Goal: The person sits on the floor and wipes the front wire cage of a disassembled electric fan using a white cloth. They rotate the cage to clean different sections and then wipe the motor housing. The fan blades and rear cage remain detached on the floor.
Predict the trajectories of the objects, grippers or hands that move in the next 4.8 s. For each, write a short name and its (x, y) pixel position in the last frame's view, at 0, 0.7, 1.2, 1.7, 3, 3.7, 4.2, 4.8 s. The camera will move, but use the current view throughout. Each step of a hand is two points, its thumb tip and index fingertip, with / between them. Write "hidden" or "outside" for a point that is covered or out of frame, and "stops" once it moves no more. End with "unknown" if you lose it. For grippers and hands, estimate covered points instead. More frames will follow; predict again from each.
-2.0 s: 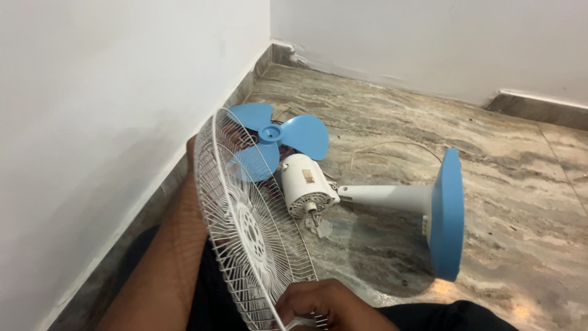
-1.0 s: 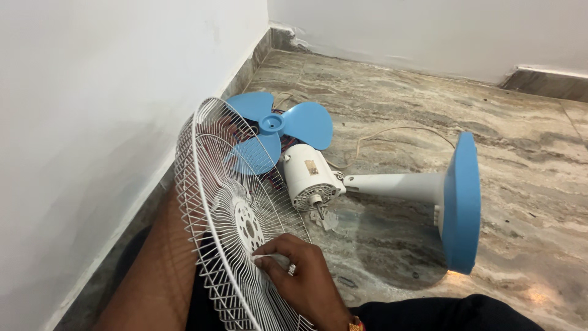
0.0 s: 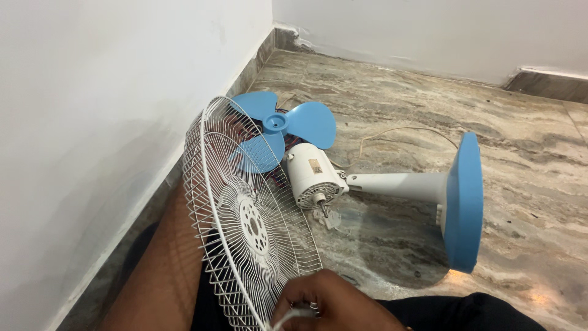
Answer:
white wire fan cage: (253, 223) (251, 222) (249, 220) (251, 219) (251, 222) (249, 215) (244, 207) (244, 206)
white cloth: (292, 317) (281, 289) (276, 259) (280, 270) (287, 297) (276, 251) (269, 271) (284, 308)
left hand: (220, 116)/(230, 116) (220, 119)/(228, 118) (220, 118)/(226, 116) (220, 120)/(224, 116) (219, 120)/(220, 114) (234, 118)/(233, 111) (224, 127)/(222, 119) (224, 128)/(221, 119)
right hand: (283, 327)/(278, 325) (268, 296)/(268, 293) (265, 261)/(265, 258) (268, 268)/(267, 264) (276, 303)/(275, 296) (266, 251)/(265, 245) (261, 271)/(260, 263) (275, 313)/(270, 306)

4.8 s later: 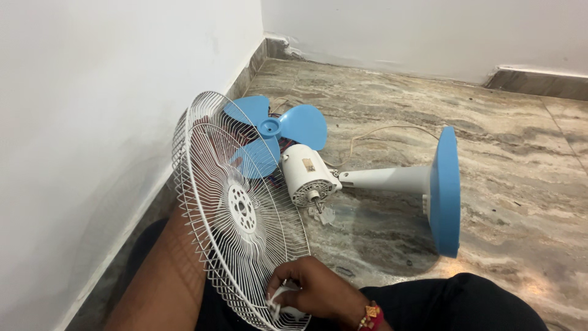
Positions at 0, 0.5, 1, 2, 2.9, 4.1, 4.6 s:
white cloth: (282, 300) (266, 257) (265, 246) (279, 291) (286, 234) (297, 230) (302, 227)
right hand: (274, 304)/(269, 298) (262, 256)/(258, 252) (260, 246)/(256, 240) (276, 294)/(267, 286) (295, 221)/(278, 212) (289, 232)/(289, 221) (303, 220)/(294, 213)

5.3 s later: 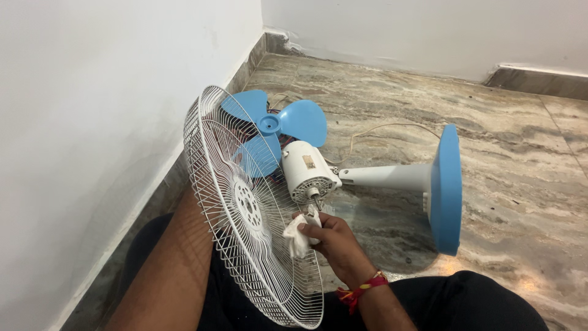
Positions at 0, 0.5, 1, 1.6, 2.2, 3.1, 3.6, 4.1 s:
white cloth: (300, 234) (287, 244) (287, 236) (283, 237) (288, 233) (276, 273) (277, 271) (261, 269)
right hand: (300, 226)/(294, 217) (295, 243)/(289, 226) (289, 246)/(282, 211) (286, 244)/(288, 229) (301, 236)/(304, 228) (283, 261)/(272, 244) (273, 268)/(275, 253) (259, 273)/(259, 262)

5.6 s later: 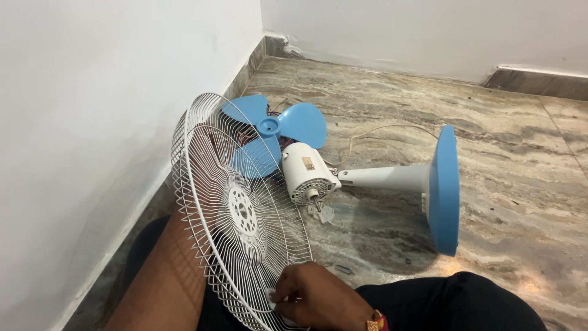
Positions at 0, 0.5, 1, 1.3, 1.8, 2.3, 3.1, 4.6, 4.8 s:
white cloth: (279, 300) (278, 301) (277, 263) (274, 272) (274, 239) (279, 276) (276, 287) (291, 286) (290, 282)
right hand: (276, 306)/(274, 301) (265, 284)/(267, 285) (271, 237)/(267, 238) (274, 255)/(272, 260) (275, 237)/(276, 233) (267, 261)/(268, 261) (269, 265)/(271, 272) (287, 272)/(288, 272) (285, 266)/(287, 267)

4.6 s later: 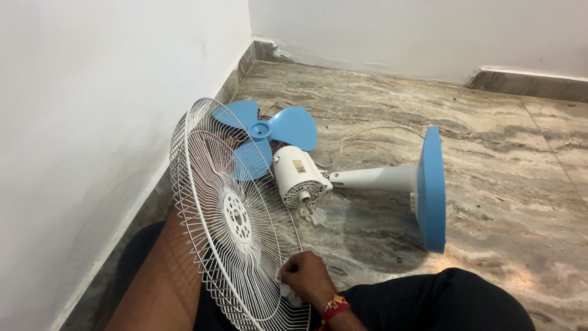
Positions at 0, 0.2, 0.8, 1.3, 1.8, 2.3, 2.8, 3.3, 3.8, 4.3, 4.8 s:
white wire fan cage: (238, 218) (239, 217) (240, 220) (238, 218) (236, 216) (232, 208) (237, 206) (220, 207) (223, 208) (244, 194) (236, 194)
white cloth: (288, 290) (287, 286) (266, 248) (261, 222) (269, 219) (267, 218) (259, 223) hidden hidden hidden hidden
left hand: (209, 145)/(214, 138) (207, 144)/(217, 138) (210, 142)/(222, 140) (207, 136)/(222, 136) (202, 134)/(219, 135) (202, 134)/(221, 136) (209, 131)/(220, 133) (202, 123)/(219, 126) (207, 141)/(229, 146) (219, 163)/(245, 163) (208, 161)/(237, 153)
right hand: (283, 276)/(284, 275) (281, 270)/(283, 271) (267, 242)/(266, 240) (261, 219)/(262, 214) (270, 214)/(273, 213) (267, 213)/(270, 210) (260, 220)/(259, 214) (227, 205)/(224, 197) (240, 238)/(230, 226) (251, 230)/(242, 214) (246, 236)/(243, 221)

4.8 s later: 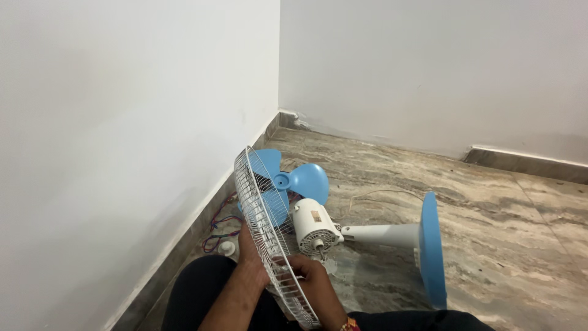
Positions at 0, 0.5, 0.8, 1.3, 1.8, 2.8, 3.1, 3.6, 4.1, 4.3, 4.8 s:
white wire fan cage: (274, 237) (281, 226) (281, 229) (264, 220) (261, 219) (251, 215) (247, 213) (242, 213) (244, 214) stops
white cloth: hidden (299, 268) (285, 264) (269, 268) (270, 262) (271, 242) (272, 223) (253, 210) (258, 241) (267, 255) (267, 297)
left hand: (254, 207)/(278, 202) (245, 207)/(291, 217) (260, 201)/(280, 207) (210, 180)/(233, 184) (196, 182)/(217, 188) (218, 196)/(212, 186) (222, 198)/(209, 188) (222, 198)/(208, 186) (221, 198)/(205, 187) (220, 197)/(207, 186) (219, 195)/(207, 182)
right hand: (279, 276)/(276, 262) (284, 267)/(280, 252) (281, 269)/(277, 257) (265, 270)/(263, 258) (269, 265)/(268, 254) (273, 247)/(275, 239) (270, 223)/(274, 218) (253, 209)/(253, 204) (257, 243)/(256, 237) (265, 257)/(263, 252) (268, 296)/(266, 292)

